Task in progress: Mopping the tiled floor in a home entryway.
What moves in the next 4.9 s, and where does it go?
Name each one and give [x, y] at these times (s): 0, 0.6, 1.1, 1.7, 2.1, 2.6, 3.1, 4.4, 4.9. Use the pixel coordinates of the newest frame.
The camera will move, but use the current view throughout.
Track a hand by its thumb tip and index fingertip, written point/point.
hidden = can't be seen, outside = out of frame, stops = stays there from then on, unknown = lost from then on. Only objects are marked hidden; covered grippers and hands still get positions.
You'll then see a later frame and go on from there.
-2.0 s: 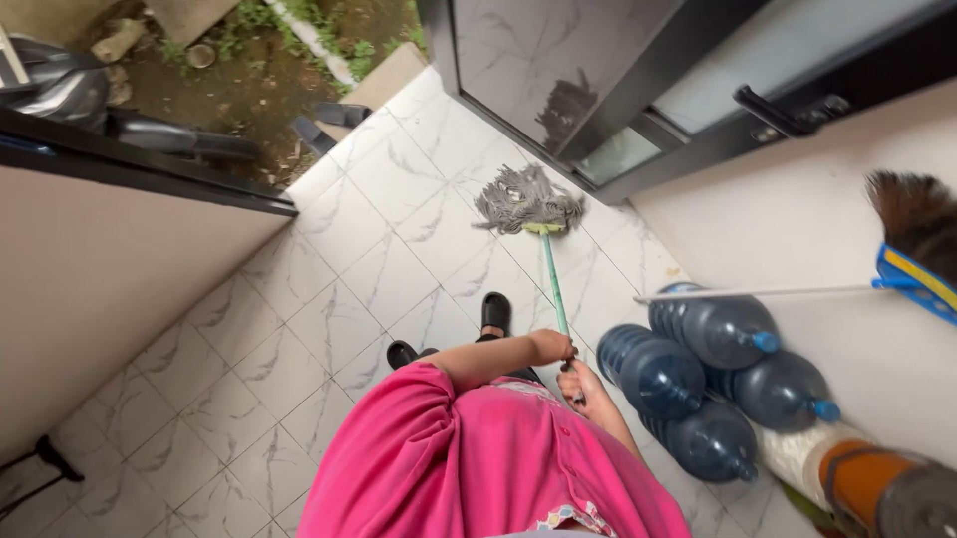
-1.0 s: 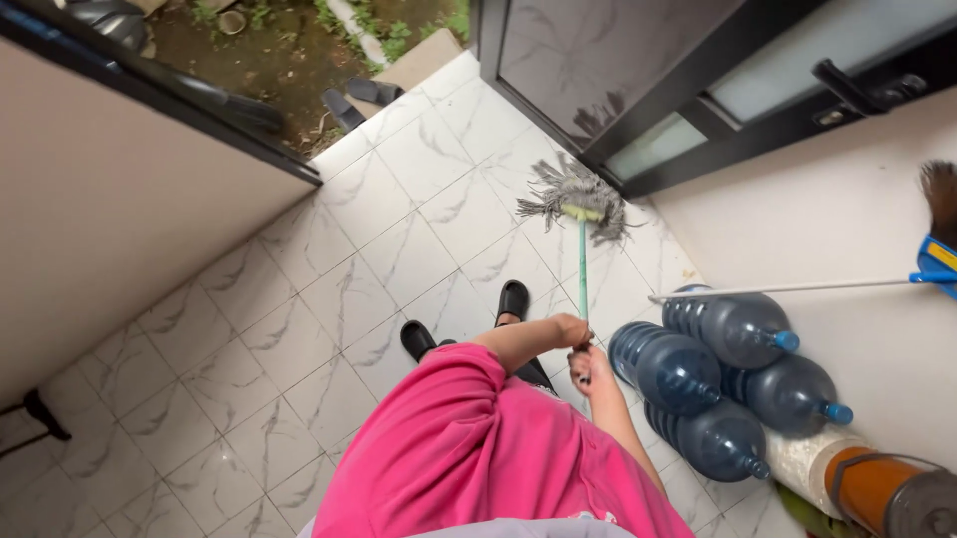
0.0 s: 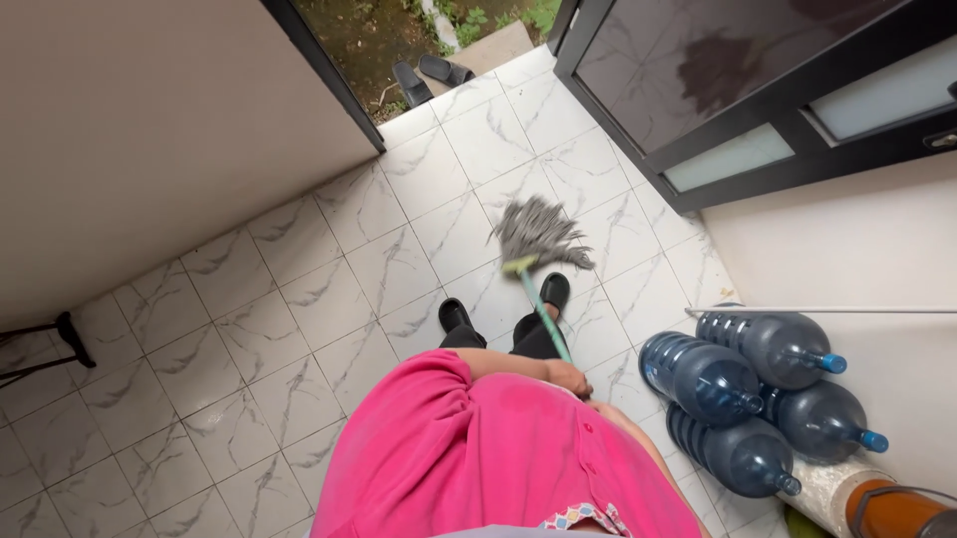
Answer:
gray string mop with green handle: [520, 266] [476, 245] [441, 264] [427, 295] [414, 314] [381, 311] [347, 264] [430, 226] [434, 160]
left hand: [580, 399]/[584, 394] [556, 356]/[564, 352] [542, 342]/[542, 342] [531, 347]/[533, 343] [539, 364]/[536, 361] [489, 336]/[489, 338] [458, 317]/[459, 317] [511, 329]/[519, 323] [510, 269]/[511, 272]
right hand: [581, 412]/[575, 415] [561, 365]/[568, 378] [543, 360]/[532, 364] [537, 352]/[540, 361] [541, 365]/[545, 373] [495, 340]/[506, 342] [459, 320]/[467, 329] [518, 330]/[522, 336] [510, 273]/[508, 279]

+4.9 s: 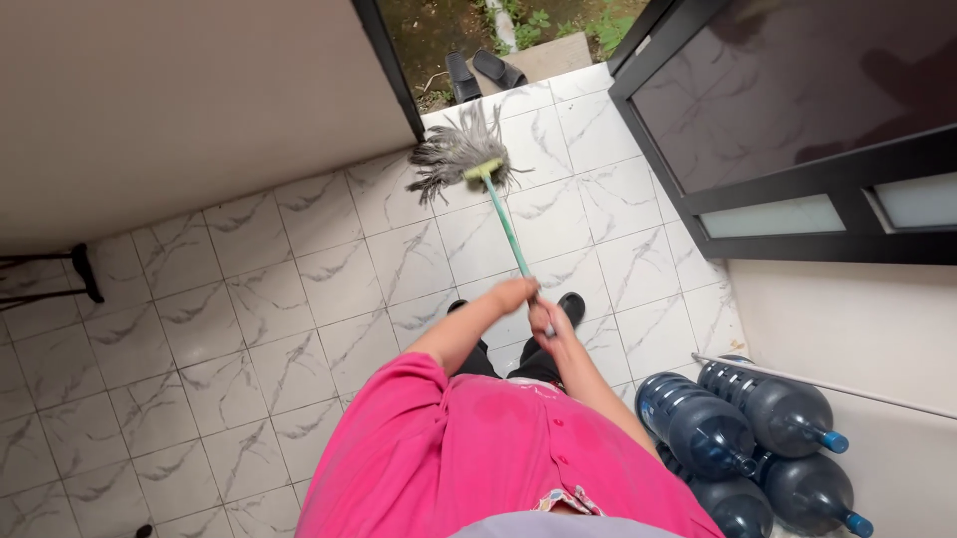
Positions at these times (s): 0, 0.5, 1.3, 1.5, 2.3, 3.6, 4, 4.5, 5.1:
gray string mop with green handle: [483, 170] [535, 145] [599, 108] [618, 109] [662, 214] [585, 246] [663, 238] [690, 275] [642, 272]
left hand: [537, 290]/[537, 292] [564, 262]/[566, 259] [607, 230]/[617, 218] [628, 243]/[632, 238] [647, 354]/[647, 355] [612, 386]/[611, 382] [645, 377]/[651, 373] [656, 398]/[658, 402] [645, 398]/[655, 399]
right hand: [538, 295]/[536, 300] [565, 262]/[571, 271] [615, 228]/[621, 237] [637, 242]/[643, 255] [660, 359]/[664, 374] [618, 392]/[617, 409] [657, 378]/[660, 388] [674, 401]/[679, 416] [654, 402]/[653, 411]

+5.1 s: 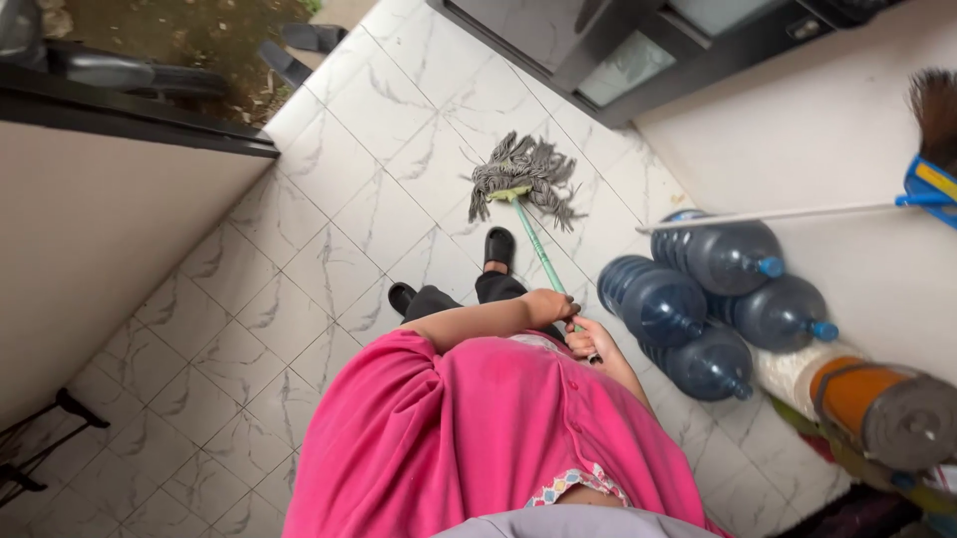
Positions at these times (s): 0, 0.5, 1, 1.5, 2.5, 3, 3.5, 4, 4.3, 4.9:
gray string mop with green handle: [511, 194] [490, 200] [415, 200] [389, 278] [311, 291] [326, 307] [294, 265] [282, 201] [331, 192] [309, 125]
left hand: [565, 316]/[575, 311] [564, 320]/[564, 312] [516, 285]/[515, 280] [487, 317]/[493, 311] [441, 298]/[440, 297] [449, 309]/[449, 305] [428, 294]/[426, 292] [406, 262]/[407, 262] [456, 283]/[459, 273] [417, 229]/[423, 213]
right hand: [573, 316]/[573, 326] [565, 314]/[557, 325] [519, 286]/[526, 292] [504, 309]/[502, 320] [443, 300]/[458, 297] [432, 325]/[454, 326] [431, 291]/[439, 298] [399, 268]/[405, 273] [458, 281]/[462, 288] [415, 226]/[425, 232]

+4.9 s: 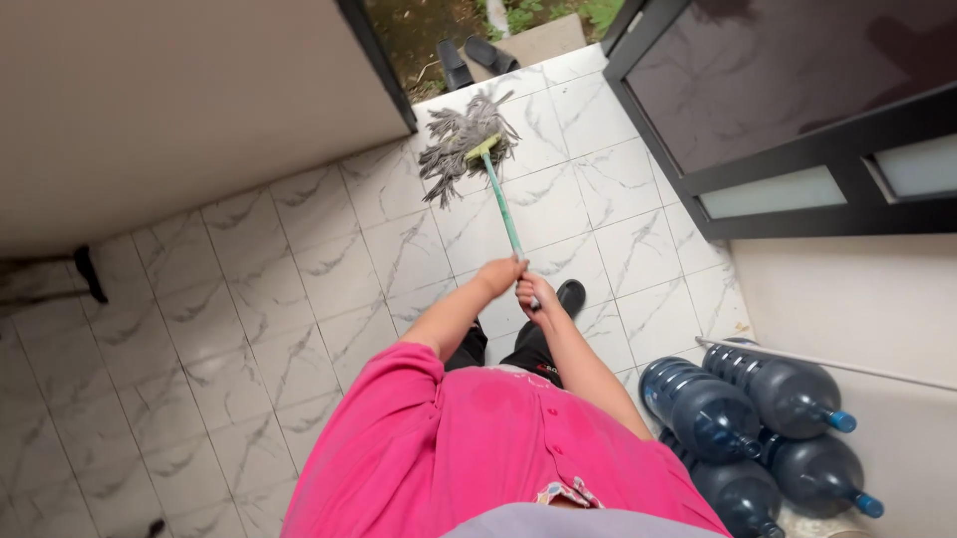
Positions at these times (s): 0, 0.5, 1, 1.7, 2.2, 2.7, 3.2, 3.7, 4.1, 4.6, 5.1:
gray string mop with green handle: [483, 148] [548, 133] [608, 147] [640, 165] [626, 174] [696, 290] [720, 293] [629, 254] [619, 260] [574, 261] [495, 263]
left hand: [517, 273]/[528, 263] [554, 259]/[562, 251] [601, 289]/[613, 285] [629, 317]/[631, 314] [622, 313]/[630, 309] [633, 395]/[645, 394] [659, 393]/[664, 394] [632, 382]/[639, 381] [620, 397]/[624, 389] [610, 363]/[615, 359] [572, 371]/[569, 371]
right hand: [522, 270]/[529, 280] [560, 257]/[565, 269] [611, 291]/[614, 298] [640, 318]/[644, 334] [626, 317]/[631, 324] [637, 392]/[636, 402] [673, 391]/[675, 400] [636, 389]/[639, 401] [626, 391]/[619, 400] [607, 365]/[617, 371] [572, 375]/[564, 385]

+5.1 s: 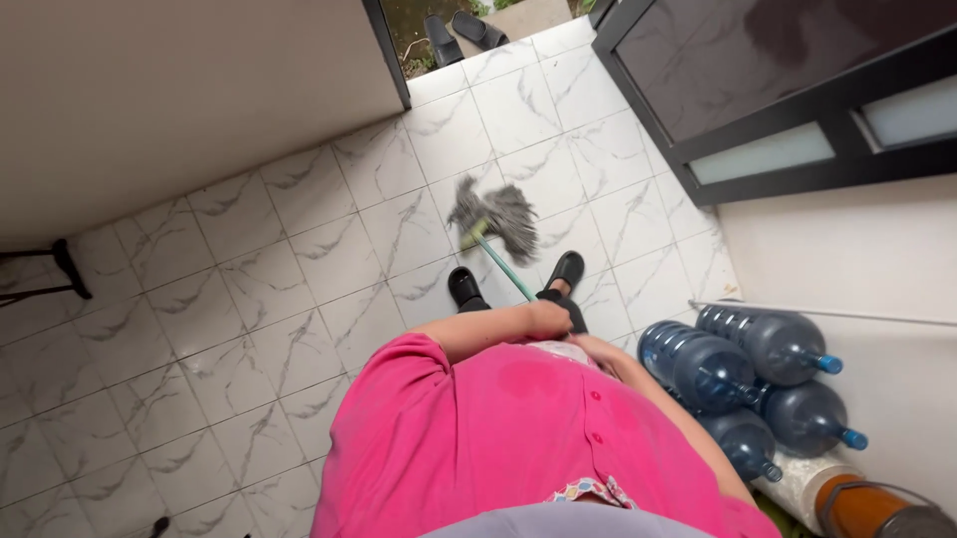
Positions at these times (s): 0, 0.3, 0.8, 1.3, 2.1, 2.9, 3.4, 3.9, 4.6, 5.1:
gray string mop with green handle: [476, 233] [448, 220] [438, 239] [445, 256] [450, 220] [482, 181] [480, 122] [535, 88] [605, 69] [649, 123]
left hand: [561, 337]/[558, 337] [546, 329]/[546, 324] [531, 334]/[529, 330] [558, 340]/[556, 334] [547, 323]/[548, 316] [538, 316]/[539, 310] [529, 260]/[528, 258] [558, 222]/[558, 217] [611, 221]/[617, 211] [637, 277]/[639, 276]
right hand: [561, 341]/[554, 351] [551, 333]/[554, 344] [536, 342]/[544, 350] [566, 354]/[570, 362] [550, 325]/[560, 335] [539, 314]/[545, 328] [529, 259]/[535, 271] [563, 218]/[567, 232] [619, 214]/[619, 224] [648, 278]/[650, 291]

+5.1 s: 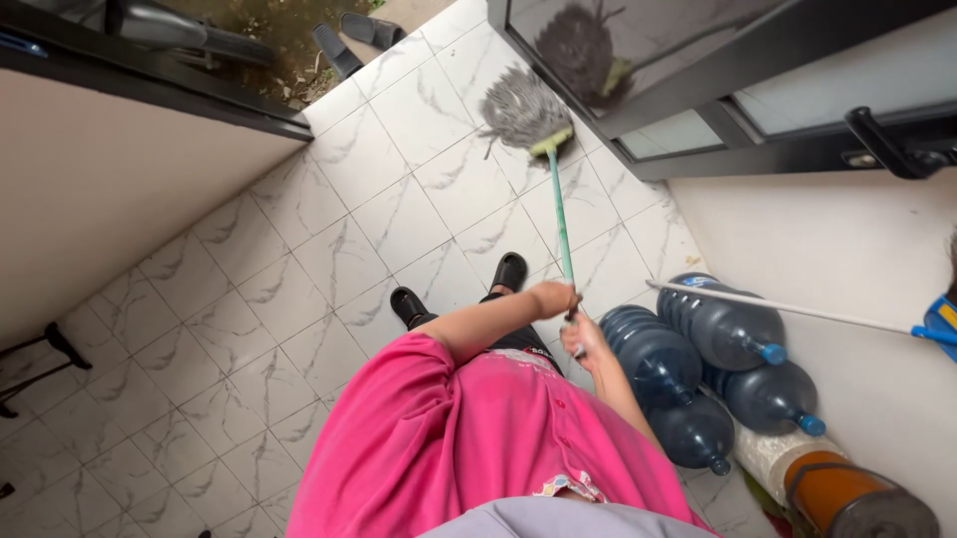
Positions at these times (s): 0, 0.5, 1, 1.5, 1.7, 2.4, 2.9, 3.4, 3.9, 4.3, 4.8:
gray string mop with green handle: [550, 143] [546, 155] [578, 186] [540, 178] [565, 199] [521, 214] [565, 210] [607, 212] [642, 196] [565, 249] [566, 203]
left hand: [567, 306]/[571, 303] [574, 313]/[576, 311] [561, 348]/[570, 344] [559, 356]/[562, 348] [571, 370]/[573, 365] [560, 367]/[558, 365] [562, 367]/[566, 364] [587, 342]/[589, 343] [608, 322]/[611, 320] [551, 383]/[556, 381] [554, 355]/[560, 347]
right hand: [573, 311]/[574, 326] [578, 316]/[586, 331] [570, 356]/[566, 362] [564, 353]/[562, 370] [576, 376]/[566, 382] [559, 373]/[557, 386] [568, 369]/[576, 389] [598, 339]/[597, 344] [618, 327]/[618, 333] [552, 389]/[557, 405] [562, 352]/[557, 368]

